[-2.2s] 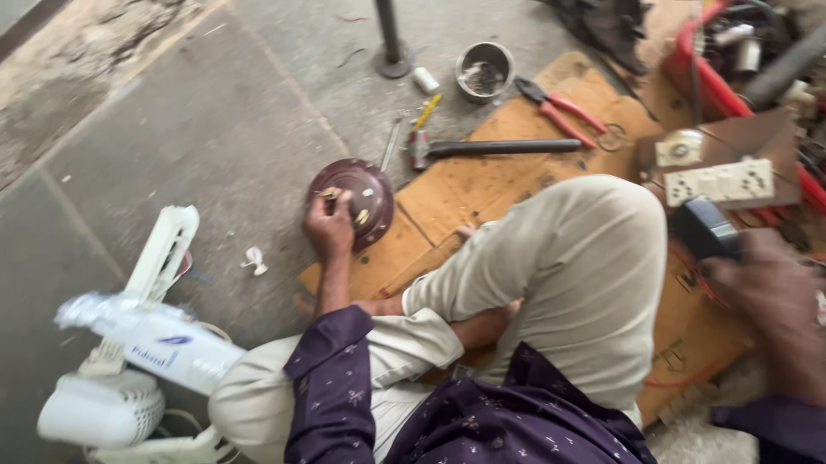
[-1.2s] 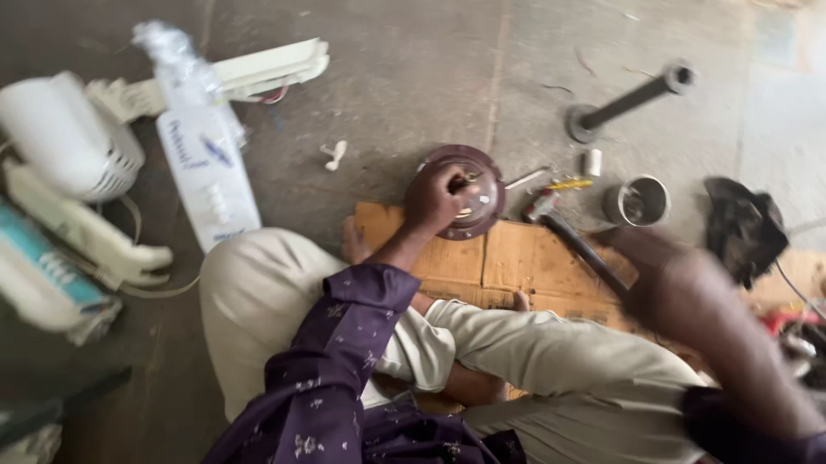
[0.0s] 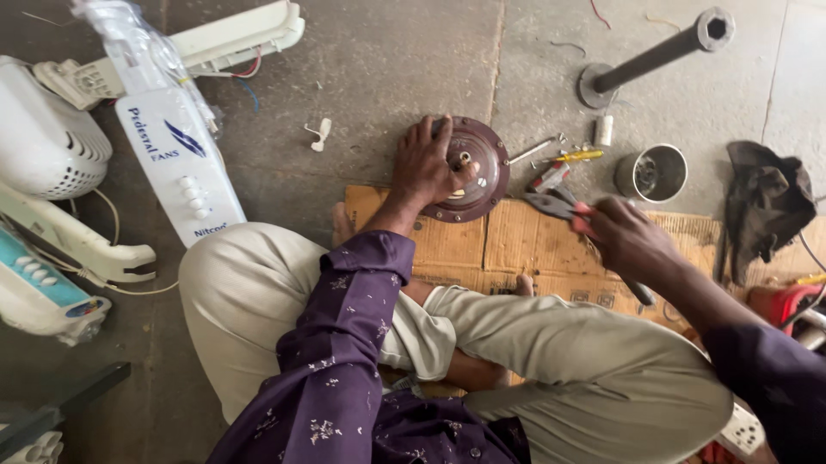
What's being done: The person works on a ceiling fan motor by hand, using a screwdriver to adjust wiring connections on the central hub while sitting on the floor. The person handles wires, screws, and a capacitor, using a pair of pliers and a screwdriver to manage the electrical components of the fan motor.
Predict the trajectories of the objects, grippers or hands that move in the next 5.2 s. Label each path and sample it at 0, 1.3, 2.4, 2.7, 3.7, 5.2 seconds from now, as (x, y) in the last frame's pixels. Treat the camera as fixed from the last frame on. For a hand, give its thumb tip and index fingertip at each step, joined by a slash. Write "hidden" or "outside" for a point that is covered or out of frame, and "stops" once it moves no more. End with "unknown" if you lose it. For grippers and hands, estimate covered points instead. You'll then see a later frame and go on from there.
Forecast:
maroon ceiling fan motor: (458, 169) (457, 170) (436, 183) (439, 185) (457, 187) (458, 187)
red-handled pliers: (577, 214) (539, 190) (522, 217) (515, 213) (531, 215) (525, 214)
left hand: (474, 168)/(447, 116) (476, 171)/(446, 118) (459, 171)/(406, 140) (461, 164)/(398, 147) (483, 185)/(465, 133) (481, 186)/(464, 133)
right hand: (590, 243)/(580, 213) (554, 194)/(550, 158) (529, 231)/(545, 207) (531, 232)/(536, 206) (562, 227)/(539, 202) (561, 219)/(539, 195)

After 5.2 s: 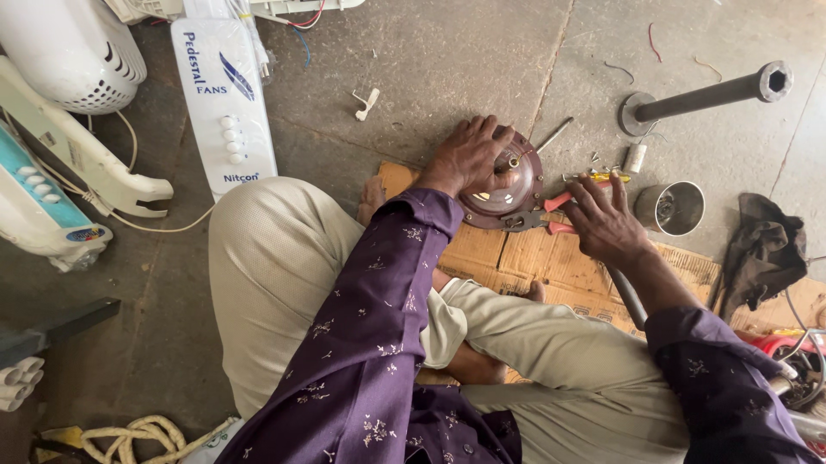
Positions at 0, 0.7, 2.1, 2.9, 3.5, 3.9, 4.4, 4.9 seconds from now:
maroon ceiling fan motor: (492, 178) (492, 177) (488, 177) (476, 156) (479, 158) (475, 158) (464, 159) (462, 168)
red-handled pliers: (547, 217) (544, 221) (549, 226) (539, 208) (533, 213) (534, 218) (539, 214) (554, 197)
left hand: (516, 181)/(509, 127) (515, 182)/(508, 129) (512, 174)/(501, 124) (508, 152)/(471, 88) (509, 163)/(472, 99) (505, 159)/(463, 97) (497, 152)/(430, 108) (484, 178)/(427, 152)
right hand: (580, 228)/(564, 201) (571, 233)/(569, 221) (576, 241)/(566, 228) (566, 234)/(551, 208) (563, 236)/(553, 219) (543, 235)/(551, 224) (548, 237)/(552, 219) (574, 220)/(561, 196)

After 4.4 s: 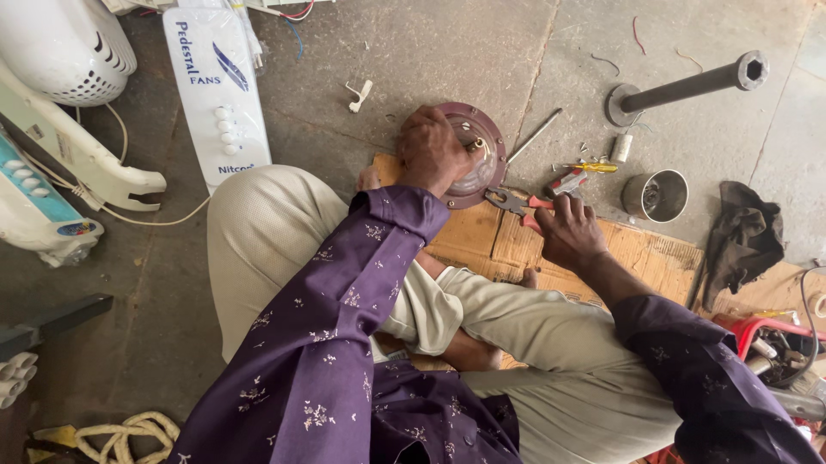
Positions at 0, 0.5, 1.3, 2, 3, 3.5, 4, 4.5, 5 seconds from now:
maroon ceiling fan motor: (453, 155) (452, 163) (451, 161) (451, 165) (438, 159) (436, 156) (446, 158) (442, 126) (445, 142)
red-handled pliers: (528, 209) (541, 192) (516, 209) (512, 216) (534, 209) (544, 239) stops
left hand: (484, 147)/(419, 105) (473, 172)/(417, 148) (480, 162)/(427, 105) (479, 165)/(441, 107) (462, 147)/(450, 116) (476, 144)/(458, 137) (489, 138)/(483, 149) (493, 121)/(488, 133) (489, 136)/(486, 146)
right hand: (536, 229)/(540, 212) (560, 212)/(548, 188) (546, 226)/(532, 207) (525, 229)/(532, 199) (563, 238)/(544, 199) (513, 209)/(519, 185) (420, 111)/(430, 121) (519, 196)/(512, 195) (505, 176)/(472, 182)

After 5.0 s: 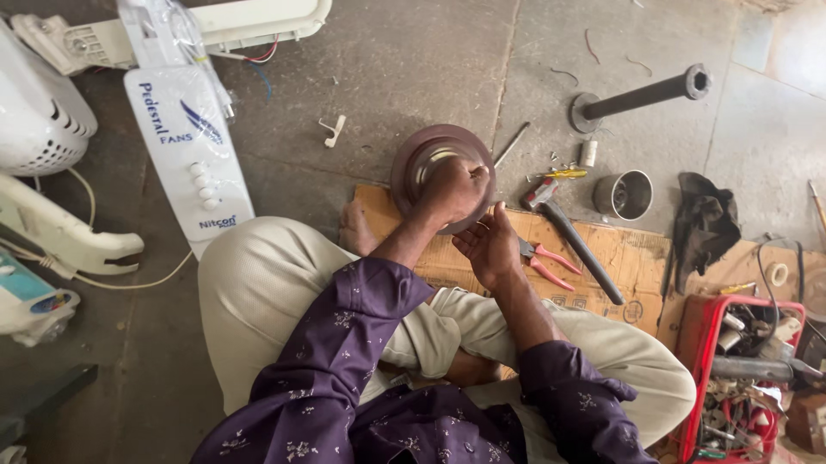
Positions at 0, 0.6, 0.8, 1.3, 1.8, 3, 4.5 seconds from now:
maroon ceiling fan motor: (443, 178) (447, 182) (457, 181) (473, 179) (467, 179) (514, 184) (498, 187)
black smartphone: hidden hidden hidden hidden (719, 309) (674, 330) (674, 330)
white plastic capacitor clip: (334, 130) (334, 130) (334, 130) (334, 130) (334, 130) (334, 130) (360, 117)
left hand: (486, 170)/(483, 177) (483, 172)/(478, 180) (488, 174)/(486, 172) (490, 178)/(481, 163) (483, 162)/(484, 154) (526, 156)/(512, 157) (390, 129)/(365, 115)
right hand: (503, 203)/(471, 211) (485, 211)/(452, 220) (474, 215)/(446, 224) outside/(451, 405) (781, 367)/(770, 368) (551, 182)/(548, 170) (526, 181)/(526, 166)

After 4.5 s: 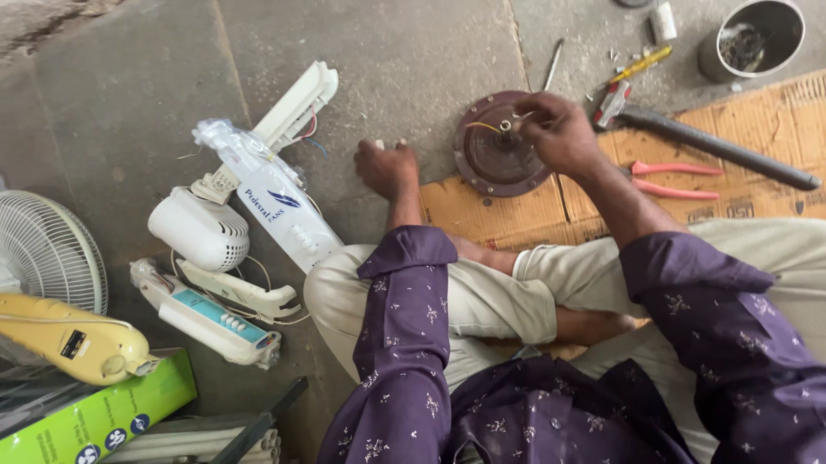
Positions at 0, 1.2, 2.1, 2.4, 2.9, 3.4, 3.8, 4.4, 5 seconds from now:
small yellow screwdriver: (641, 64) (623, 61) (536, 156) (527, 149) (528, 148) (526, 157) (534, 158) (522, 154) (528, 149)
white plastic capacitor clip: (382, 144) (521, 137) (511, 131) stops
left hand: (401, 143)/(376, 144) (522, 151)/(509, 143) (509, 141)/(495, 118) (508, 140)/(496, 118) stops
right hand: (524, 124)/(518, 110) (648, 79)/(638, 60) (537, 166)/(534, 142) (533, 163)/(527, 140) (535, 161)/(525, 143) (528, 167)/(534, 153) (530, 163)/(534, 153) (528, 152)/(531, 154) (533, 152)/(535, 145)

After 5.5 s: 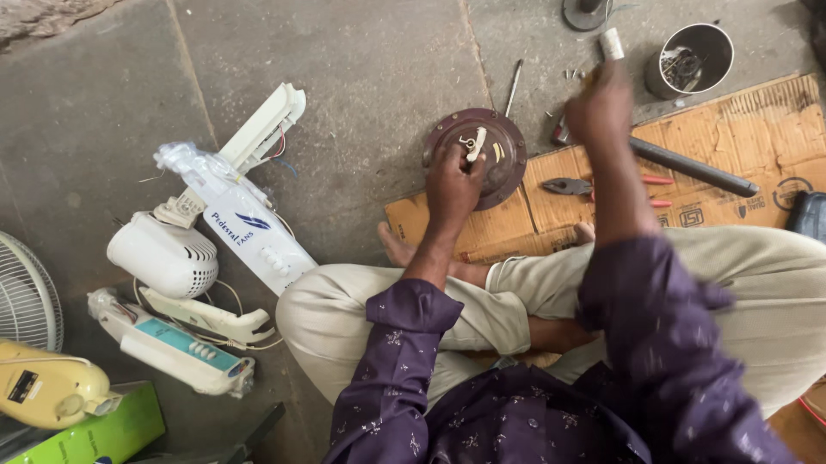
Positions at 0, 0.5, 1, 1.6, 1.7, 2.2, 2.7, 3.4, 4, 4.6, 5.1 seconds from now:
small yellow screwdriver: (581, 84) (546, 99) (500, 117) (485, 142) (484, 142) (482, 143) (476, 145) (566, 121) (565, 179) hidden hidden
white cylindrical capacitor: (610, 45) (604, 46) (423, 140) (453, 156) (449, 157) (453, 155) (459, 153) (459, 145) stops
white plastic capacitor clip: (476, 143) (470, 148) (470, 148) (465, 155) (465, 156) (461, 162) (460, 161) (464, 156) (464, 156) hidden hidden
left hand: (483, 159)/(467, 160) (465, 158)/(459, 155) (436, 152)/(422, 140) (436, 151)/(440, 149) (432, 150)/(436, 149) (437, 153)/(444, 148) (455, 158)/(456, 157) (447, 178)/(441, 176) (470, 170)/(468, 165) (478, 169)/(481, 155) (477, 165)/(484, 152)
right hand: (586, 94)/(594, 73) (604, 58)/(612, 35) (472, 131)/(474, 113) (472, 155)/(465, 147) (470, 156)/(465, 152) (472, 157)/(467, 144) (469, 155)/(467, 133) (515, 142)/(515, 129) (492, 172)/(495, 176) (489, 165)/(487, 166) (489, 163)/(485, 155)

